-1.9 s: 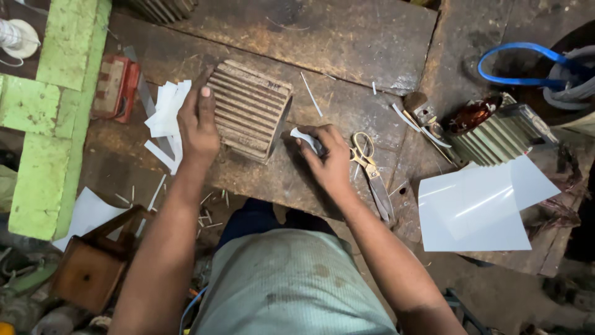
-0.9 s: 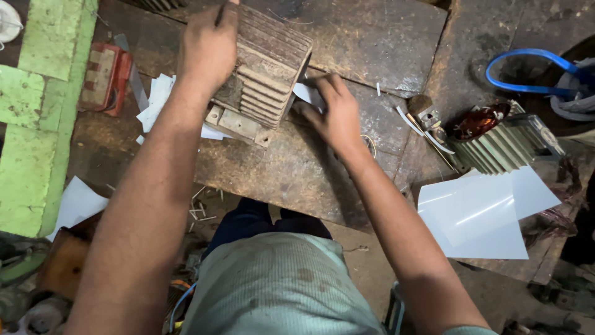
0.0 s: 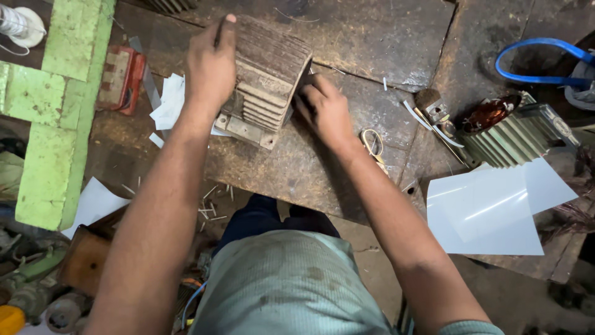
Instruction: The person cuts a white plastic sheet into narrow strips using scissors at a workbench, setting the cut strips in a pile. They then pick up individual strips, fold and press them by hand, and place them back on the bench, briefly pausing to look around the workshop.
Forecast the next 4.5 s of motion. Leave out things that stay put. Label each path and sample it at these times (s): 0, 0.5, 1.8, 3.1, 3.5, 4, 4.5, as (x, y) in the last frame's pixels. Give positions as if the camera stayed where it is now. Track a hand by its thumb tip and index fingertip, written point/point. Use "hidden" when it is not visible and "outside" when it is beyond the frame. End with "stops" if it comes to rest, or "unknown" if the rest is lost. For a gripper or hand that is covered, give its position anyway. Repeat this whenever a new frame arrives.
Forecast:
ribbed brown motor housing: (262, 82) (266, 109) (286, 115) (256, 121) (235, 117) stops
white plastic strip: hidden hidden hidden hidden (142, 98) (237, 182) (291, 212)
left hand: (230, 20)/(230, 26) (218, 90)/(218, 66) (251, 108)/(258, 89) (175, 127)/(152, 115) (140, 120)/(128, 114) (212, 186)/(212, 173) (285, 209)/(285, 203)
right hand: (300, 100)/(302, 92) (315, 122)/(313, 108) (358, 148)/(356, 140) (291, 165)/(299, 151) (285, 167)/(291, 156) (267, 173)/(270, 160) (301, 224)/(303, 216)

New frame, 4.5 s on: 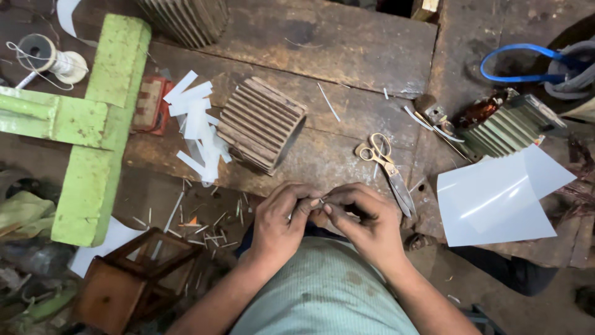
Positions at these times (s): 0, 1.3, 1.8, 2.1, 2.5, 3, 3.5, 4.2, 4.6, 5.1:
brass-handled scissors: (389, 168) (389, 168) (389, 168) (389, 168) (389, 168) (389, 168) (378, 177) (376, 195) (369, 203) (385, 208)
white plastic strip: (320, 201) (343, 212) (337, 204) (326, 200) (311, 216) (342, 204) (336, 167) (337, 167) (343, 172) (358, 186)
left hand: (314, 199)/(313, 193) (342, 223)/(340, 194) (330, 202)/(333, 192) (321, 196)/(323, 188) (317, 199)/(320, 188) (333, 199)/(335, 189) (339, 196)/(347, 183) (338, 197)/(347, 182) (337, 198)/(353, 193) (354, 179)/(354, 170)
right hand: (329, 212)/(330, 203) (353, 209)/(355, 205) (346, 208)/(351, 201) (332, 216)/(338, 204) (328, 209)/(334, 204) (344, 209)/(348, 208) (376, 180)/(384, 174) (366, 184)/(366, 170) (361, 182)/(353, 185) (367, 190)/(369, 187)

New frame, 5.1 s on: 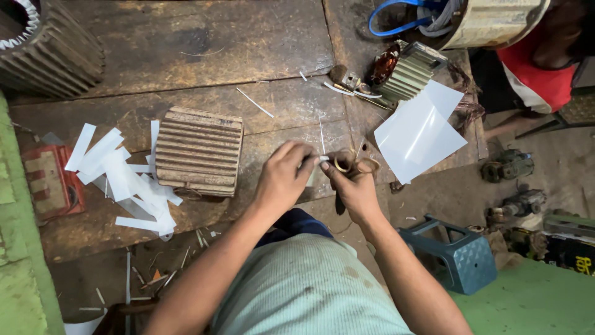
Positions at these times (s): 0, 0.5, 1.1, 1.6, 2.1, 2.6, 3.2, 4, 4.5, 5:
brass-handled scissors: (347, 177) (320, 167) (315, 157) (334, 151) stops
white plastic strip: (316, 167) (283, 157) (283, 157) (298, 170) (246, 170) (227, 173) (241, 172) (228, 171) hidden hidden
left hand: (311, 163)/(307, 155) (295, 189)/(299, 167) (297, 184)/(302, 167) (286, 168)/(287, 159) (230, 211)/(224, 203) (208, 228)/(204, 220) (156, 203)/(150, 199) (141, 169)/(140, 166) (146, 170)/(145, 162) (174, 241)/(167, 221)
right hand: (324, 168)/(325, 164) (311, 165)/(317, 157) (317, 159)/(313, 150) (300, 186)/(305, 162) (244, 176)/(243, 165) (232, 175)/(230, 168) (238, 180)/(241, 170) (233, 176)/(237, 162) (251, 181)/(259, 173) (284, 187)/(289, 180)

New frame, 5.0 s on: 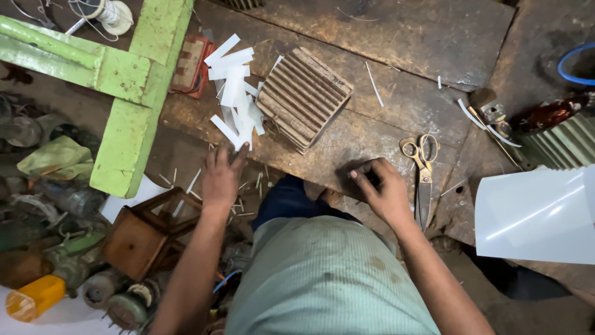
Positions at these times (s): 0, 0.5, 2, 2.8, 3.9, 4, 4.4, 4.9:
white plastic strip: hidden hidden (331, 192) (316, 196) (340, 198) (343, 204) (373, 200) (393, 183)
left hand: (242, 164)/(246, 145) (224, 113)/(218, 107) (336, 179)/(338, 171) (319, 208)/(324, 180) (341, 190)/(345, 182) (346, 193)/(346, 185) (366, 199)/(365, 192) (387, 176)/(391, 170)
right hand: (354, 176)/(362, 173) (356, 172)/(365, 168) (348, 186)/(353, 182) (331, 208)/(340, 196) (351, 198)/(358, 195) (356, 205)/(363, 201) (375, 212)/(379, 208) (396, 188)/(402, 189)

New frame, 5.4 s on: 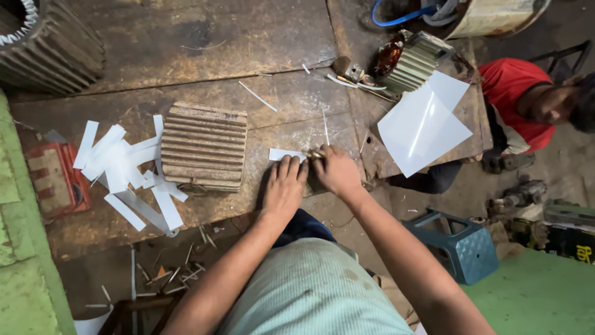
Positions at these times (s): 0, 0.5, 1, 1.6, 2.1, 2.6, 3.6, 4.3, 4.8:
brass-handled scissors: (321, 154) (320, 154) (325, 146) (348, 172) (316, 156) (310, 175) (334, 148) stops
white plastic strip: (286, 155) (288, 153) (282, 151) (318, 162) (282, 153) (284, 157) (278, 190) (232, 177) (248, 172)
left hand: (299, 182)/(303, 162) (300, 186)/(304, 162) (301, 175)/(311, 161) (314, 167)/(309, 160) (299, 178)/(300, 168) (293, 188)/(296, 173) (266, 189)/(265, 185) (196, 240)/(192, 235) (173, 238)/(167, 232)
right hand: (317, 161)/(325, 149) (314, 158)/(315, 151) (319, 147)/(323, 136) (321, 168)/(320, 166) (312, 159)/(317, 149) (314, 171)/(312, 162) (283, 201)/(277, 178) (235, 180)/(234, 174) (254, 180)/(253, 174)

